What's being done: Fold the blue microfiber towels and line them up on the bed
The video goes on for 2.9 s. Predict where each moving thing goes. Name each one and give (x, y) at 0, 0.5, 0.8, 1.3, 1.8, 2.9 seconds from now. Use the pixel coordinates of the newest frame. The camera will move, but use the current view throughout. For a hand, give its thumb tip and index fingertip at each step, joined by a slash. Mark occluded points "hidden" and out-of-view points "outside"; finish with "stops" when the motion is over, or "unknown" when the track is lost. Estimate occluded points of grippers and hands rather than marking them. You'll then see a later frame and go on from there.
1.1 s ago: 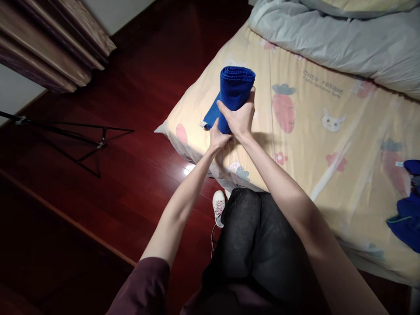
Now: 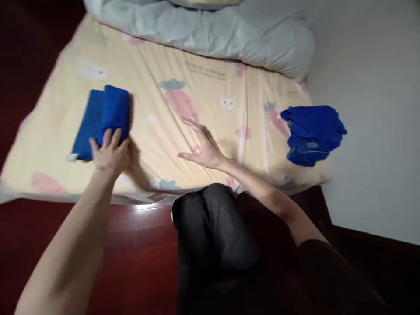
folded blue microfiber towel: (115, 114) (118, 123) stops
blue microfiber towel with white tag: hidden (321, 120) (327, 121) (317, 144) (269, 208) (241, 257)
left hand: (138, 145)/(138, 139) (209, 233)/(212, 221) (208, 237)/(209, 226) (215, 246)/(215, 233) (243, 270)/(232, 250) (217, 301)/(208, 278)
right hand: (177, 151)/(181, 118) (327, 137)/(321, 139) (328, 135)/(324, 132) (297, 176)/(290, 167) (247, 272)/(245, 256) (242, 269)/(235, 263)

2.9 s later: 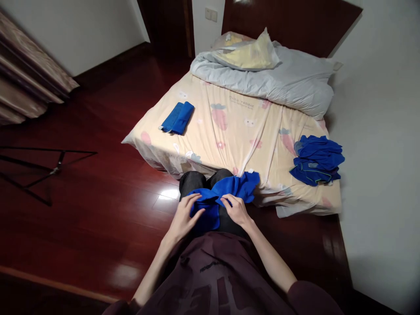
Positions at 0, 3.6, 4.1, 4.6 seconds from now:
blue microfiber towel with white tag: (223, 192) (233, 183) (256, 124) (238, 124)
left hand: (202, 208)/(201, 197) (140, 145)/(135, 144) (184, 90)/(186, 90) (188, 126)/(189, 127)
right hand: (221, 200)/(219, 200) (324, 181)/(332, 180) (324, 135)/(326, 131) (288, 153)/(287, 150)

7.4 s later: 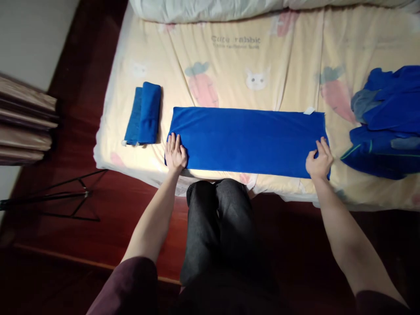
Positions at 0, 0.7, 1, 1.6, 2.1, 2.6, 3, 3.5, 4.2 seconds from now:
left hand: (183, 146)/(179, 133) (183, 146)/(176, 134) (185, 143)/(176, 133) (200, 122)/(193, 112) (185, 117)/(180, 107) (187, 143)/(185, 132) (180, 146)/(180, 134) stops
right hand: (316, 151)/(315, 140) (314, 149)/(320, 140) (314, 149)/(319, 140) (314, 149)/(319, 140) (314, 149)/(319, 139) (314, 149)/(319, 139) (315, 149)/(319, 139) (315, 151)/(320, 140) (291, 123)/(306, 116)

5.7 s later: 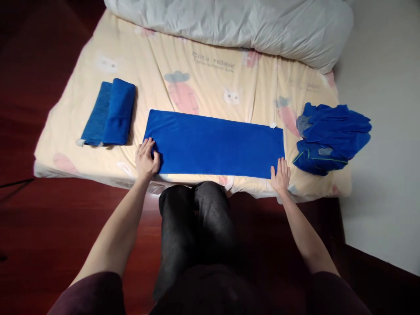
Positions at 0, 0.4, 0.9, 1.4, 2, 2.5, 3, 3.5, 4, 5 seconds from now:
left hand: (156, 151)/(156, 140) (157, 152)/(156, 140) (173, 185)/(162, 171) (174, 233)/(176, 218) (190, 237)/(181, 220) (188, 235)/(179, 219) (200, 233)/(194, 217) (230, 187)/(230, 183) (223, 175)/(224, 169) (220, 176)/(222, 171)
right hand: (273, 168)/(280, 158) (273, 168)/(280, 159) (270, 179)/(276, 171) (263, 198)/(268, 184) (275, 196)/(271, 188) (275, 187)/(268, 183) (265, 183)/(259, 180) (263, 180)/(258, 179) (246, 148)/(241, 145) (224, 115)/(223, 115)

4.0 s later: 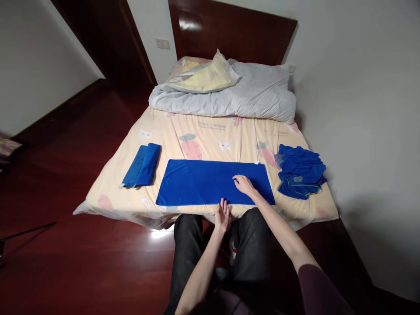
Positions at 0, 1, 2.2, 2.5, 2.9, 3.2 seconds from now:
blue microfiber towel with white tag: (215, 183) (216, 184) (222, 179) (225, 176) (227, 185) (226, 204)
left hand: (220, 204)/(221, 199) (218, 206)/(220, 201) (194, 193)/(195, 193) (166, 144)/(166, 150) (161, 151)/(167, 146) unknown
right hand: (235, 181)/(232, 179) (219, 159)/(219, 159) (246, 128)/(250, 128) (282, 144)/(281, 133) (298, 173)/(296, 157) (296, 205)/(294, 186)

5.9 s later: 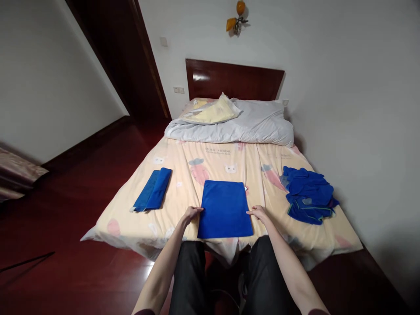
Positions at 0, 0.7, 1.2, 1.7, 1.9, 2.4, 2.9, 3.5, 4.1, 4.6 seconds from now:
left hand: (208, 208)/(203, 211) (209, 181)/(206, 183) (206, 180)/(205, 181) (211, 180)/(210, 176) (215, 186)/(212, 179) (217, 204)/(215, 194) (196, 245)/(198, 229) (178, 256)/(178, 251) (188, 246)/(192, 236) (202, 235)/(207, 227)
right hand: (244, 212)/(252, 209) (238, 182)/(240, 183) (239, 183)/(239, 182) (236, 183)/(236, 178) (232, 186)/(235, 180) (232, 199)/(235, 191) (244, 229)/(244, 216) (256, 231)/(256, 227) (255, 235)/(254, 230) (249, 235)/(245, 226)

